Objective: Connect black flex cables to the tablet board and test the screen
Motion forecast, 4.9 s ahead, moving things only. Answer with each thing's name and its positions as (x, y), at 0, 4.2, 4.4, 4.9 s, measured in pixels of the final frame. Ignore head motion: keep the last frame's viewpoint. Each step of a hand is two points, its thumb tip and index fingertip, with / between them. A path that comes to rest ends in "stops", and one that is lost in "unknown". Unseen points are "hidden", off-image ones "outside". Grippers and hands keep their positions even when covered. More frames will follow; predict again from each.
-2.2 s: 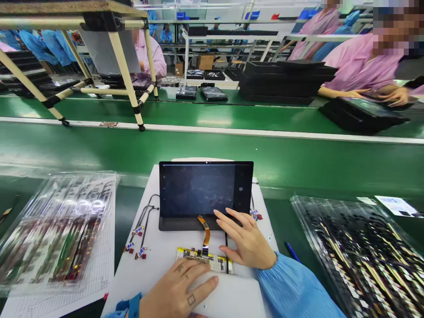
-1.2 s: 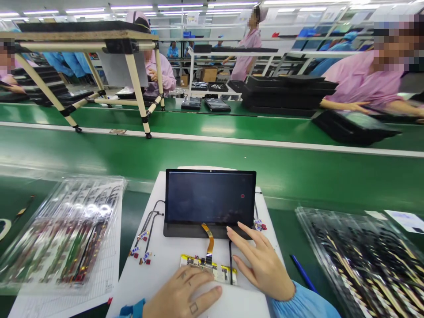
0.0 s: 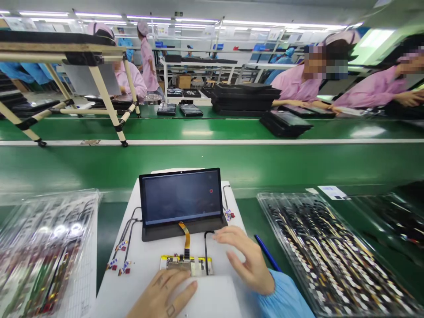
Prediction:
white foam block: (209, 299) (249, 274) stops
black flex cable: hidden (305, 264) (233, 261) (208, 255)
left hand: (185, 311)/(195, 283) (188, 293)/(203, 291) (188, 287)/(204, 282) (193, 293)/(205, 286)
right hand: (230, 246)/(215, 239) (315, 284)/(313, 271) (245, 301)/(241, 290) (215, 286)/(211, 287)

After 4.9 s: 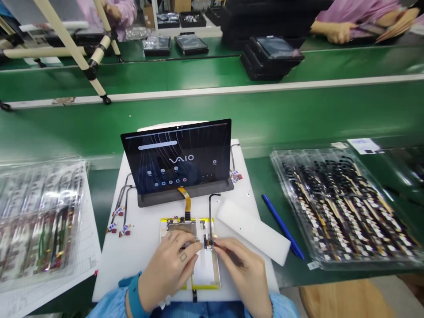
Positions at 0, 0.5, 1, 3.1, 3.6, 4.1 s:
white foam block: (253, 231) (253, 231) (253, 231) (231, 250) hidden hidden
left hand: (194, 251)/(206, 245) (193, 250)/(204, 246) (197, 253)/(206, 243) (193, 265)/(200, 234) unknown
right hand: (218, 245)/(213, 245) (216, 245)/(212, 246) (215, 243)/(209, 243) (230, 173)/(237, 150) (220, 157)/(223, 133) (224, 196)/(219, 198)

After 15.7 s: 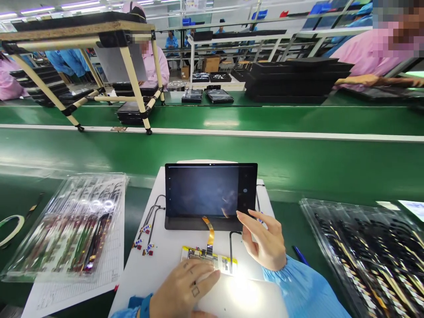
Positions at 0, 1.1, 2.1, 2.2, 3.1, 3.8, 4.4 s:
white foam block: (248, 300) (243, 301) (248, 299) (250, 300) outside (294, 290) outside
left hand: outside/(219, 274) outside/(223, 274) outside/(224, 277) (211, 311)/(225, 277) outside/(226, 281) (216, 286)/(224, 293) (214, 288)/(221, 297)
right hand: (246, 223)/(239, 214) (221, 241)/(214, 217) (243, 238)/(243, 216) (247, 238)/(246, 217) (278, 243)/(266, 225) (280, 290)/(293, 260) (229, 243)/(240, 216)

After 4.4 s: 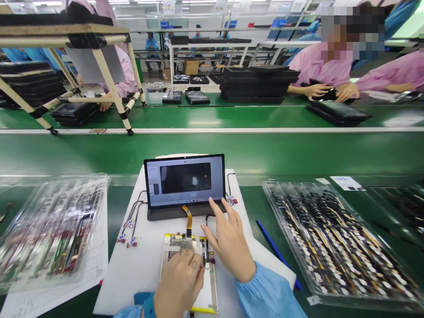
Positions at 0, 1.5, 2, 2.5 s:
black flex cable: (207, 237) (192, 251) (152, 248) (108, 245)
left hand: (194, 264)/(199, 270) (183, 274)/(188, 272) (3, 271)/outside outside

